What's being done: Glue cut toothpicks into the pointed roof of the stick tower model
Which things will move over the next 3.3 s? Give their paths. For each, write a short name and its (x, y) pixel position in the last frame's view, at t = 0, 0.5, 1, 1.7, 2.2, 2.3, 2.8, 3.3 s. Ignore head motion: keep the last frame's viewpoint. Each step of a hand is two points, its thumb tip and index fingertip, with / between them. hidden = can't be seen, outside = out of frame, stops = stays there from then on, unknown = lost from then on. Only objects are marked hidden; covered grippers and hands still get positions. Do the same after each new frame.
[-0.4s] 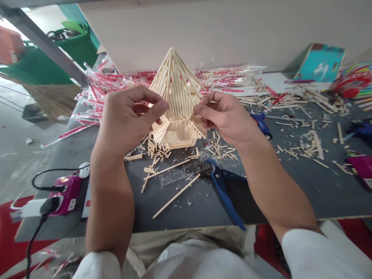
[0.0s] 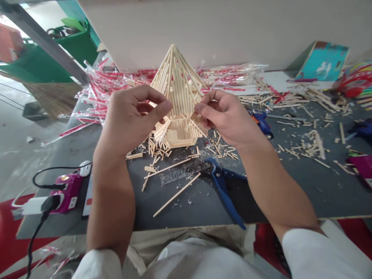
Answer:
left hand: (176, 107)/(167, 109) (174, 105)/(167, 109) (174, 107)/(166, 109) (156, 106)/(153, 107) (144, 108)/(142, 107) (139, 111)/(137, 108) (72, 147)/(75, 142) unknown
right hand: (192, 106)/(205, 105) (192, 106)/(204, 106) (194, 103)/(205, 107) (192, 123)/(195, 121) (192, 132)/(191, 131) (198, 137)/(198, 139) (289, 181)/(294, 198) (293, 187)/(286, 192)

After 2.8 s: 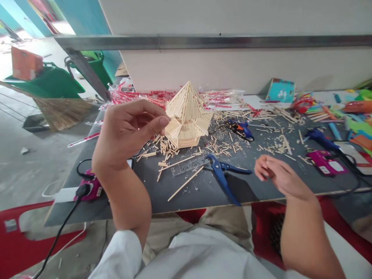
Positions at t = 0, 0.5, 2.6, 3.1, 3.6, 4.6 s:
left hand: (170, 120)/(169, 119) (161, 140)/(161, 137) (201, 145)/(198, 142) (196, 134)/(194, 138) (188, 136)/(187, 137) (184, 136)/(183, 138)
right hand: (263, 160)/(268, 172) (270, 171)/(268, 178) (271, 173)/(263, 170) (268, 171)/(270, 170) (262, 171)/(263, 169) (262, 171)/(262, 169)

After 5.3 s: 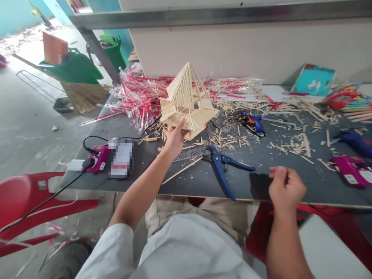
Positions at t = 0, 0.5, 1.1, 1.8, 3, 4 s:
wooden stick tower model: (188, 102) (188, 102) (186, 102) (193, 108) (195, 104) (195, 101)
left hand: (186, 118)/(181, 126) (185, 120)/(182, 123) (179, 118)/(178, 118) (177, 123)/(179, 117) (179, 115)/(179, 118) (172, 122)/(175, 130)
right hand: (276, 167)/(272, 168) (227, 135)/(223, 132) (216, 124)/(216, 125) (218, 121)/(216, 122) (228, 113)/(223, 118) (226, 112)/(222, 124)

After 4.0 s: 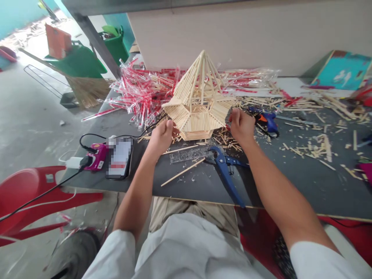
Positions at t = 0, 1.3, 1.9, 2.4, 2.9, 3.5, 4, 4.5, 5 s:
long thin wooden stick: (180, 150) hidden (203, 88) (200, 90) (205, 75) (214, 93) (203, 77) (198, 73) (198, 70)
right hand: (235, 109)/(230, 122) (226, 119)/(224, 118) (247, 94)/(242, 90) (220, 98)/(222, 98) (275, 73)/(270, 70) (215, 93)/(213, 88) (206, 96)/(207, 99) (215, 85)/(215, 80) (221, 71)/(228, 59)

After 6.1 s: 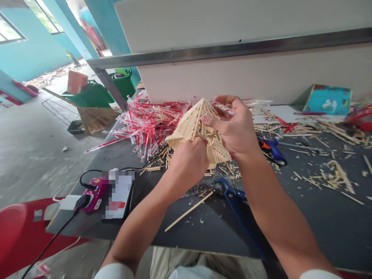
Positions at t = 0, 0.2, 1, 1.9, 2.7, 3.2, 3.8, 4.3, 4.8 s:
long thin wooden stick: (204, 128) (204, 128) (204, 128) (204, 129) (203, 129) (203, 129) (206, 149) (204, 180) (201, 177)
left hand: (202, 148)/(202, 152) (203, 146)/(201, 152) (204, 147)/(202, 154) (206, 145)/(206, 148) (208, 143)/(209, 149) (208, 144)/(208, 149) (202, 171)/(197, 183) (196, 191)/(195, 194) (194, 189)/(194, 193)
right hand: (205, 116)/(215, 100) (205, 116)/(214, 101) (204, 116)/(213, 103) (202, 112)/(210, 102) (203, 111)/(213, 105) (202, 112)/(213, 105) (260, 114)/(255, 104) (240, 226)/(246, 191) (240, 221)/(247, 195)

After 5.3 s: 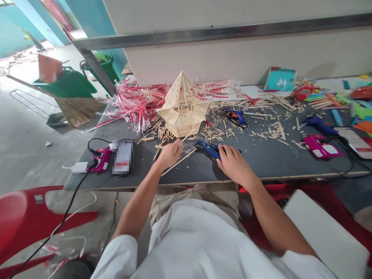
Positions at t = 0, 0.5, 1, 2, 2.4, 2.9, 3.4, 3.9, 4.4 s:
blue-handled cutter: (212, 151) (214, 150) (206, 151) (203, 152) (202, 153) (200, 158) (202, 156) (203, 155) (202, 153)
long thin wooden stick: (187, 136) (189, 135) (193, 134) (196, 136) stops
left hand: (181, 145)/(182, 149) (183, 144)/(182, 149) (188, 141)/(186, 147) (192, 147)/(194, 151) (193, 147)/(194, 152) (191, 150)/(189, 156) (192, 147)/(191, 155) stops
right hand: (218, 158)/(219, 146) (219, 156)/(214, 151) (213, 158)/(209, 154) (209, 158)/(205, 153) (207, 160)/(203, 154) (201, 169)/(201, 153) (204, 164)/(202, 154) (206, 162)/(202, 154) (204, 160)/(204, 157)

